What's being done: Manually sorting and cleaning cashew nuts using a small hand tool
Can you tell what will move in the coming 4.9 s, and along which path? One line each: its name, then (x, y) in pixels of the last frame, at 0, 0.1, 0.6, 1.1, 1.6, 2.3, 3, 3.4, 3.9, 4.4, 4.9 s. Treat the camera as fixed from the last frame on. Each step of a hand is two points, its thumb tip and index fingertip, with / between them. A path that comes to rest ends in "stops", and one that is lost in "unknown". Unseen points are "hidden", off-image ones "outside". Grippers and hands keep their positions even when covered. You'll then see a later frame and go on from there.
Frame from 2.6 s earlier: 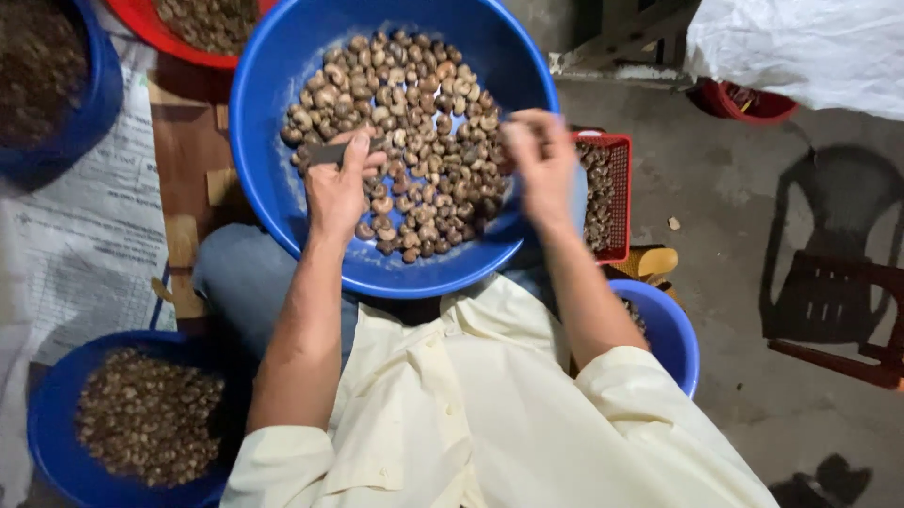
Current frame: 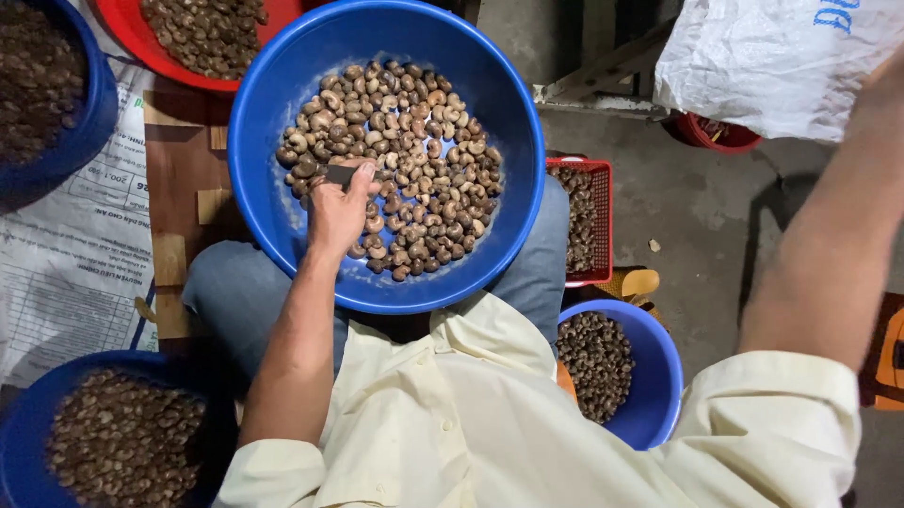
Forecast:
right hand: (846, 74)/outside (786, 75)/(849, 33) (400, 226)/(395, 212) (401, 231)/(395, 219) (403, 238)/(405, 223) (393, 181)/(392, 167) (385, 183)/(387, 164) (389, 184)/(387, 163) (387, 184)/(389, 164) (388, 183)/(390, 166) (386, 182)/(388, 176)

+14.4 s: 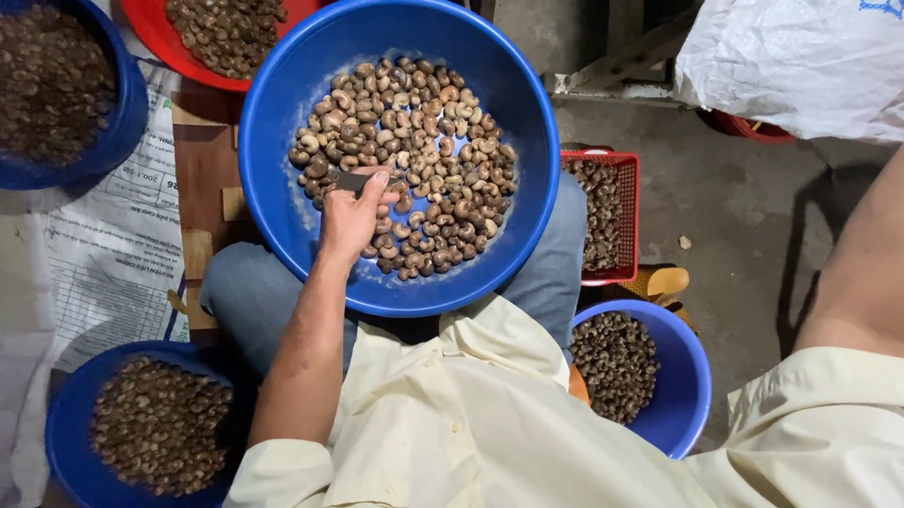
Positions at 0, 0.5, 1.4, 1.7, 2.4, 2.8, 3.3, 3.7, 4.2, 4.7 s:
left hand: (381, 176)/(389, 170) (381, 177)/(390, 172) (369, 169)/(377, 161) (379, 170)/(386, 163) (371, 166)/(379, 158) stops

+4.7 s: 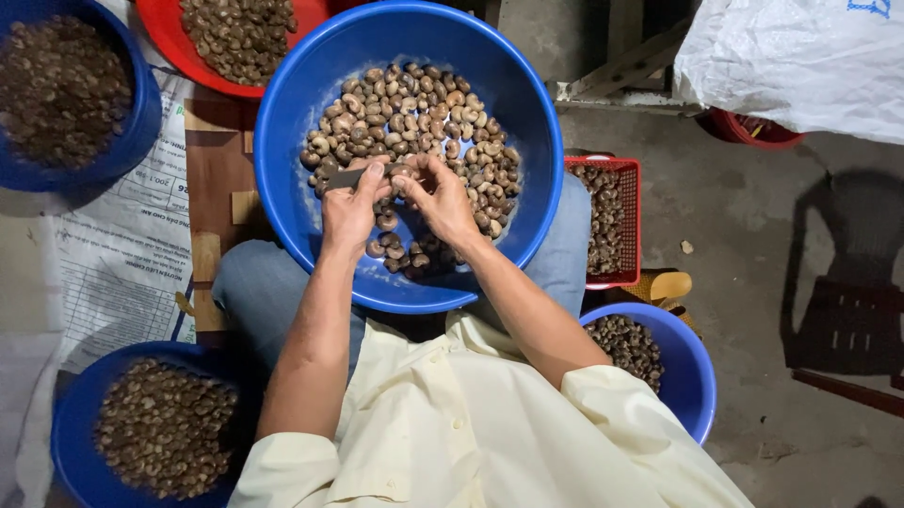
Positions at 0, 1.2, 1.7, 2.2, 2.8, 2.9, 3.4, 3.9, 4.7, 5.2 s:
right hand: (398, 178)/(406, 163) (401, 181)/(414, 169) (396, 183)/(410, 173) (396, 183)/(403, 174) (398, 179)/(406, 169) (398, 178)/(408, 167) (397, 179)/(410, 166) (399, 183)/(414, 175) (398, 185)/(414, 181) (397, 182)/(411, 184)

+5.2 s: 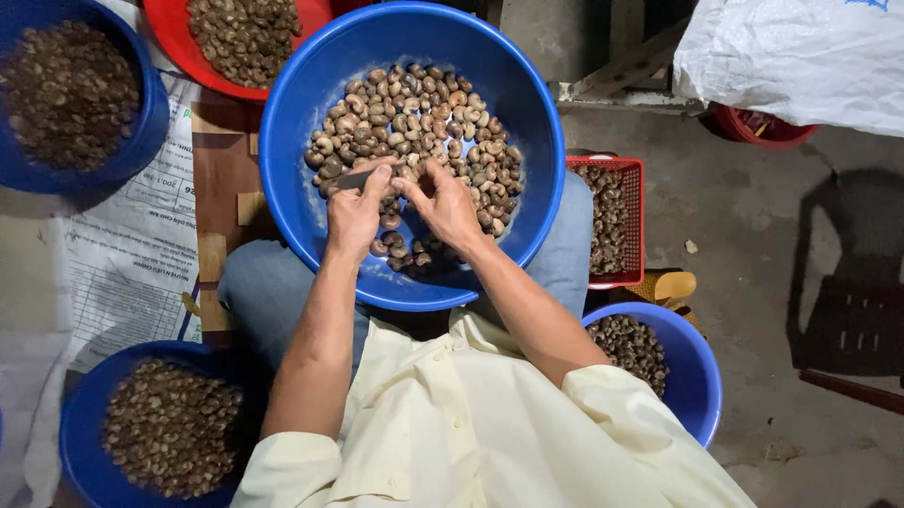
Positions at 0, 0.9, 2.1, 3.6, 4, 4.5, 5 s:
right hand: (399, 182)/(413, 184) (407, 174)/(403, 163) (627, 311)/(631, 312) (417, 170)/(416, 162) (413, 170)/(408, 153) (405, 178)/(402, 160) (405, 182)/(403, 163)

